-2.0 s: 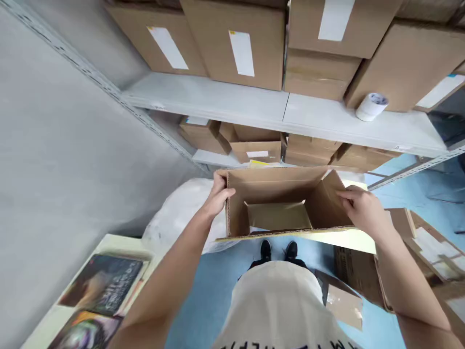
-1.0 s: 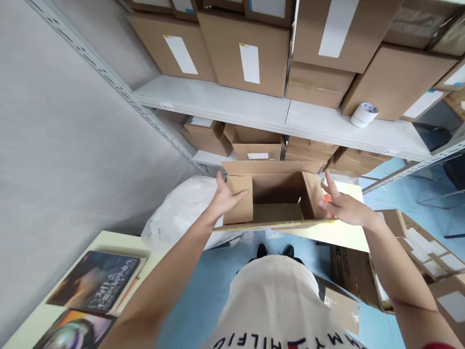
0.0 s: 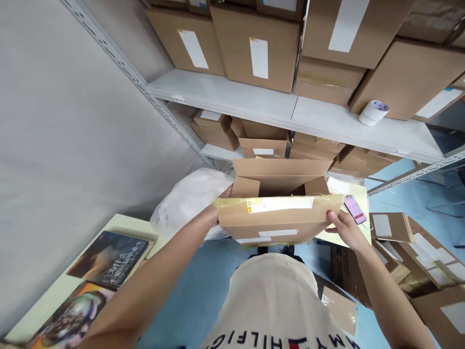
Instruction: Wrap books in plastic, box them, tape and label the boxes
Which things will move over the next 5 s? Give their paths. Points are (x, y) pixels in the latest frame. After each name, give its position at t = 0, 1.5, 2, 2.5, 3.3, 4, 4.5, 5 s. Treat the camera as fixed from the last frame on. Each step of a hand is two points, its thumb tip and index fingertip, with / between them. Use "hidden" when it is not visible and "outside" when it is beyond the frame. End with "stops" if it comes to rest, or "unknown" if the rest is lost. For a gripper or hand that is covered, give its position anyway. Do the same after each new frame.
blue and orange tape dispenser: (328, 197) (328, 197) (328, 197) (330, 197) (332, 198) (285, 182) (289, 186) (287, 187)
left hand: (248, 187)/(249, 188) (241, 180)/(247, 177) (260, 203)/(253, 162) (271, 212)/(270, 184) (286, 217)/(283, 188) (290, 212)/(283, 188) (292, 182)/(294, 184) (254, 187)/(249, 191)
right hand: (328, 207)/(318, 210) (320, 200)/(323, 192) (313, 200)/(324, 163) (312, 200)/(310, 185) (323, 210)/(325, 209) (310, 170)/(316, 179) (316, 173)/(320, 182) (309, 179)/(320, 188)

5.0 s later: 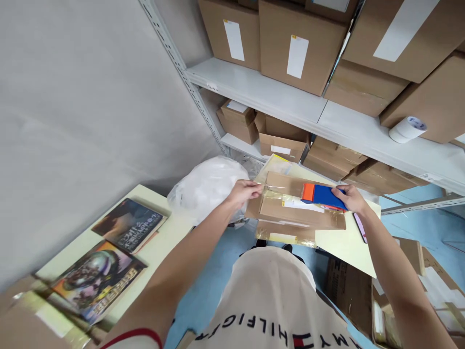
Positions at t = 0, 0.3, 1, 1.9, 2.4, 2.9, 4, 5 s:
brown cardboard box with white labels: (294, 207) (294, 207) (301, 205) (309, 203) (301, 198) (293, 199) (306, 192) (294, 191)
blue and orange tape dispenser: (323, 197) (309, 195) (311, 198) (367, 203) (371, 205) (364, 200) (350, 225) (349, 234)
left hand: (270, 185)/(264, 187) (261, 187)/(255, 191) unknown
right hand: (327, 188)/(336, 199) (315, 186)/(322, 197) (317, 187)/(325, 198) (362, 199)/(369, 209) (360, 205)/(368, 212) (354, 203)/(364, 206) (339, 235)/(339, 229) (328, 207)/(330, 199)

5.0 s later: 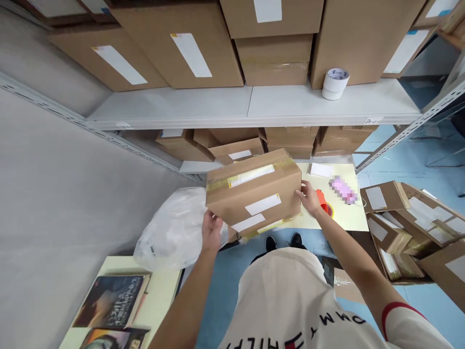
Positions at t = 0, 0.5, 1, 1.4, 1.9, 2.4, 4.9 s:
brown cardboard box with white labels: (254, 194) (274, 198) (277, 199) (272, 196) (272, 193) (272, 205) (276, 192)
plastic-wrapped yellow and white book: (240, 170) (240, 170) (240, 170) (240, 170) (240, 170) (240, 170) (231, 176)
right hand: (297, 191)/(298, 183) (301, 186)/(301, 184) (314, 237)/(314, 213) (322, 208)/(325, 198) (325, 181)/(335, 165) (307, 228)/(316, 196) (247, 216)/(237, 193)

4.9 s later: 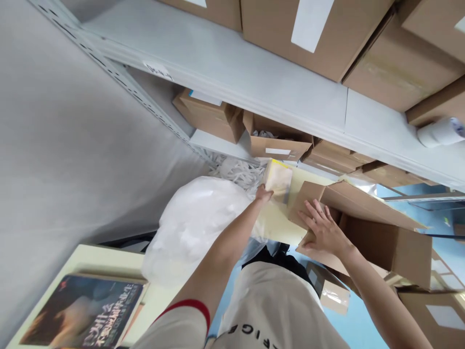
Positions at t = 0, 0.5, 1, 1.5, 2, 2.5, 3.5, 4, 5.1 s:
brown cardboard box with white labels: (360, 236) (363, 240) (347, 234) (340, 225) (356, 228) (357, 229) (339, 216) (339, 215) (343, 217)
plastic-wrapped yellow and white book: (278, 181) (279, 192) (455, 274) (401, 258) (376, 252) (376, 252) hidden hidden hidden
left hand: (272, 192)/(268, 187) (257, 195)/(245, 179) (356, 236)/(338, 206) (351, 238)/(358, 228) (307, 200)/(291, 184) (315, 263)/(319, 228) (304, 208)/(292, 182) (331, 218)/(337, 201) (334, 225)/(336, 207)
right hand: (305, 244)/(297, 213) (309, 243)/(303, 219) (367, 263)/(393, 242) (362, 259)/(384, 238) (393, 253)/(403, 241) (388, 272)/(378, 248) (389, 216)/(381, 200) (372, 221)/(370, 206) unknown

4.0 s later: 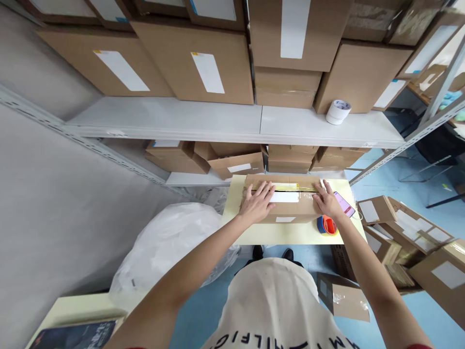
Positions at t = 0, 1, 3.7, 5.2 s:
brown cardboard box with white labels: (283, 199) (281, 198) (270, 195) (290, 193)
blue and orange tape dispenser: (326, 225) hidden hidden (329, 196)
left hand: (272, 202)/(276, 187) (275, 207)/(276, 192) (267, 226)/(258, 184) (321, 220)/(318, 201)

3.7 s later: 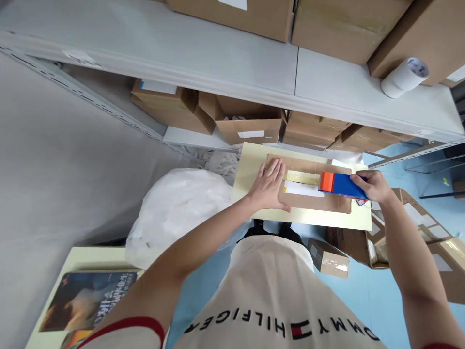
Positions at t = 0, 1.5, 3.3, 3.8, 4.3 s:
brown cardboard box with white labels: (307, 185) (287, 178) (287, 189) (284, 184) hidden
blue and orange tape dispenser: hidden (356, 188) (349, 207) stops
left hand: (292, 214)/(283, 163) (342, 211)/(341, 190) (265, 173)/(257, 168) (259, 182)/(254, 173) unknown

